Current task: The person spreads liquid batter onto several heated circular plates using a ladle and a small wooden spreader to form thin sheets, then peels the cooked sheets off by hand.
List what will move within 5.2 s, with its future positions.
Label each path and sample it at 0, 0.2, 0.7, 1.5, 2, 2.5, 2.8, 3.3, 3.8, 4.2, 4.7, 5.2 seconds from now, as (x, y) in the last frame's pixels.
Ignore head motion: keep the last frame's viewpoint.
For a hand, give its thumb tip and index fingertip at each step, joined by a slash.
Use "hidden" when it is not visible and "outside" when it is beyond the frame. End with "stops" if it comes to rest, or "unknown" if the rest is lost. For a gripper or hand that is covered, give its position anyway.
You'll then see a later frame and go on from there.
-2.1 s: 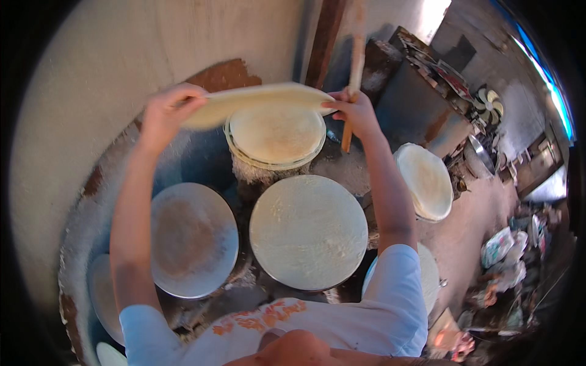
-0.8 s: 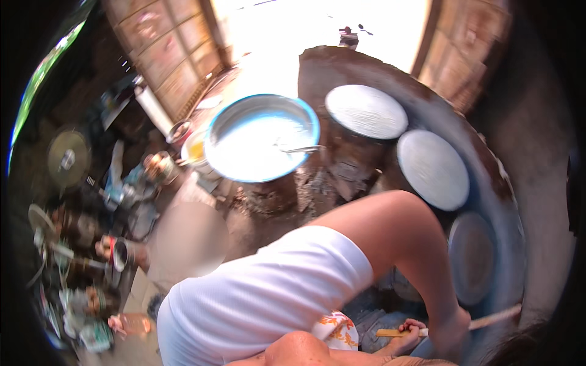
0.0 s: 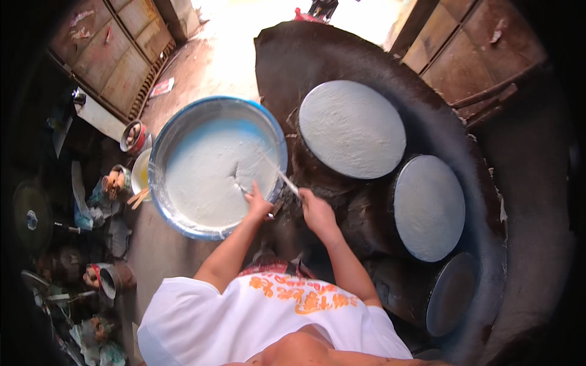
long wooden spreader stick: (288, 183) (270, 185) (264, 167) (242, 170) (247, 160) (278, 176) (396, 266) outside outside outside outside outside
metal ladle with blue handle: (247, 194) (227, 192) (224, 160) (204, 133) (187, 127) (206, 135) (413, 284) outside outside outside outside outside
left hand: (268, 202)/(249, 182) (236, 204)/(230, 192) (231, 173)/(230, 166) (204, 137)/(208, 139) (191, 129)/(181, 146) (206, 135)/(189, 153) (360, 216)/(334, 226) outside outside outside (418, 359)/outside (421, 363)/(430, 365)
right hand: (305, 203)/(303, 193) (287, 201)/(283, 196) (292, 196)/(286, 183) (256, 201)/(251, 183) (261, 192)/(259, 172) (285, 226)/(279, 208) (358, 312)/(368, 294) outside outside outside outside outside

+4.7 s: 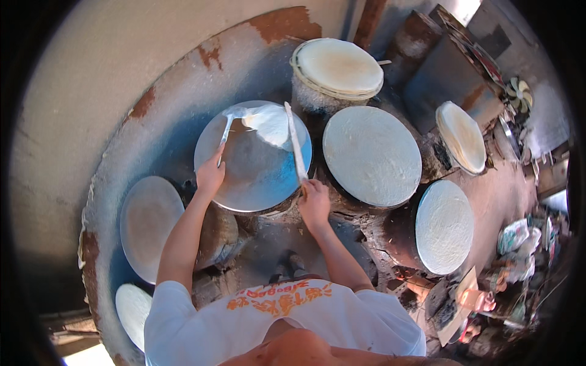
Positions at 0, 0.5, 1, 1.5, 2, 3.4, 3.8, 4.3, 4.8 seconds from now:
long wooden spreader stick: (298, 154) (269, 133) (243, 134) (237, 144) (247, 157) (220, 210) (261, 193) (284, 166) (292, 170)
metal ladle with blue handle: (224, 137) (213, 139) (201, 179) (206, 196) (228, 225) (165, 243) (167, 244) (202, 204) (260, 163)
left hand: (223, 164)/(223, 144) (219, 167)/(212, 148) (217, 199)/(203, 184) (233, 216)/(211, 203) (258, 255)/(238, 241) (199, 282)/(172, 258) (203, 283)/(174, 258) (227, 250)/(206, 220) (261, 214)/(249, 185)
right hand: (305, 194)/(303, 181) (285, 165)/(281, 155) (273, 162)/(263, 151) (275, 150)/(263, 146) (282, 146)/(273, 149) (226, 230)/(228, 223) (256, 215)/(259, 208) (300, 193)/(297, 185) (308, 192)/(304, 180)

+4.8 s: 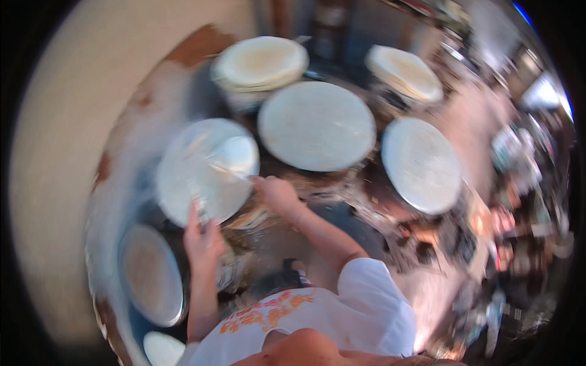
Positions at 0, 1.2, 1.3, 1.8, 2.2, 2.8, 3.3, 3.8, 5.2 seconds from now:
long wooden spreader stick: (238, 174) (220, 201) (217, 212) (175, 252) (149, 255) (143, 263) (142, 256) (139, 290) (145, 275)
metal ladle with blue handle: (197, 178) (157, 249) (150, 253) (147, 284) (139, 272) (131, 284) (125, 333) (125, 339) (132, 360)
left hand: (215, 222)/(197, 201) (157, 258)/(163, 274) (149, 265)/(156, 281) (147, 285)/(149, 290) (141, 275)/(135, 266) (143, 292)/(133, 284) (130, 337)/(136, 344) (133, 343)/(134, 343) (144, 355)/(140, 362)
right hand: (261, 187)/(254, 178) (248, 217)/(242, 207) (243, 224)/(237, 214) (202, 272)/(192, 256) (174, 275)/(164, 263) (171, 277)/(163, 272) (167, 265)/(159, 263) (163, 280)/(158, 282) (147, 250)/(146, 259)

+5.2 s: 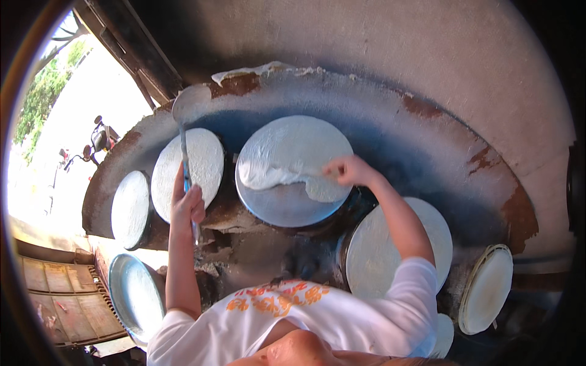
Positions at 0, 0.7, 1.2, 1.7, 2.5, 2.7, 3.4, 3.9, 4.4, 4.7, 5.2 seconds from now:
long wooden spreader stick: (302, 171) (320, 179) (284, 219) (255, 231) (302, 237) (319, 237) (281, 225) (292, 228) (389, 344) outside (457, 361)
metal ladle with blue handle: (184, 156) (208, 146) (148, 183) (125, 218) (198, 220) (232, 211) (256, 242) (119, 267) hidden hidden hidden
left hand: (196, 185)/(184, 163) (210, 184)/(207, 153) (156, 231)/(154, 191) (136, 260)/(132, 222) (205, 257)/(204, 221) (230, 227)/(236, 202) (266, 242)/(263, 243) (114, 271)/(117, 282) (185, 234)/(189, 235) (224, 230)/(226, 227) (409, 270)/(412, 260)
right hand: (333, 181)/(322, 176) (353, 198)/(342, 190) (308, 256)/(307, 246) (245, 250)/(253, 242) (313, 263)/(319, 254) (324, 268)/(329, 260) (286, 269)/(289, 259) (284, 260)/(292, 251) (340, 360)/(345, 360) outside outside

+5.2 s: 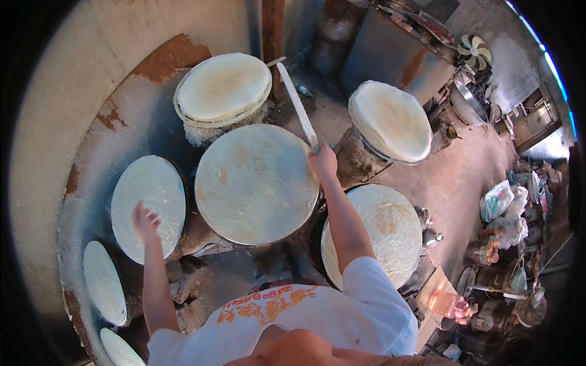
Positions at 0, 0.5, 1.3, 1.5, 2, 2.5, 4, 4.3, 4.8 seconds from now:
long wooden spreader stick: (300, 110) (276, 98) (362, 128) (383, 157) (412, 173) (431, 188) (445, 245) (442, 221) (444, 237)
thin round cooked sheet: (257, 184) (257, 180) (253, 177) (255, 174) (264, 177) (325, 182) (394, 122) stops
thin round cooked sheet: (380, 232) (380, 232) (380, 232) (380, 232) (380, 232) (380, 232) (380, 232) (380, 232) (384, 246)
left hand: (142, 209)/(140, 203) (216, 139)/(216, 128) (236, 125)/(230, 124) (224, 113)/(229, 120) (222, 149)/(215, 116) (337, 142)/(365, 94) (373, 173)/(380, 160) (363, 188)/(365, 175) (373, 183)/(370, 181)
right hand: (313, 155)/(319, 148) (307, 157)/(311, 151) (352, 190)/(358, 192) (360, 216)/(364, 218) (391, 231)/(395, 233) (409, 236)/(412, 237) (415, 277)/(416, 279) (420, 262)/(422, 264) (419, 274)/(420, 276)

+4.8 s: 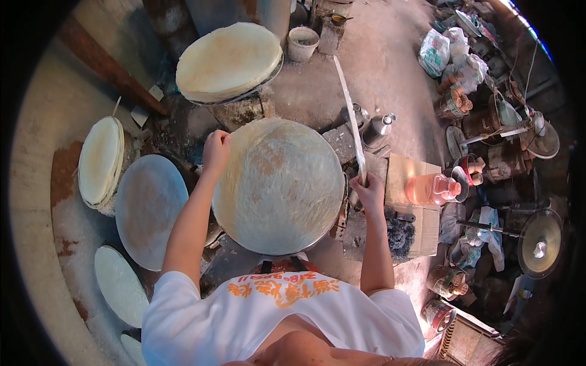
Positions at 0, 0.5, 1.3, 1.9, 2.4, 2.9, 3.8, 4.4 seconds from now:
long wooden spreader stick: (353, 124) (333, 82) (56, 146) (106, 122) (85, 182) outside outside outside
thin round cooked sheet: (278, 185) (279, 189) (73, 239) (92, 170) (96, 173) stops
left hand: (227, 137)/(225, 137) (214, 169)/(210, 168) (49, 236)/(49, 234) (95, 204)/(94, 204) outside/(86, 350) outside outside outside
right hand: (352, 181)/(357, 182) (339, 152)/(343, 146) (93, 165)/(93, 158) (121, 140)/(120, 140) (117, 200)/(117, 202) outside outside outside

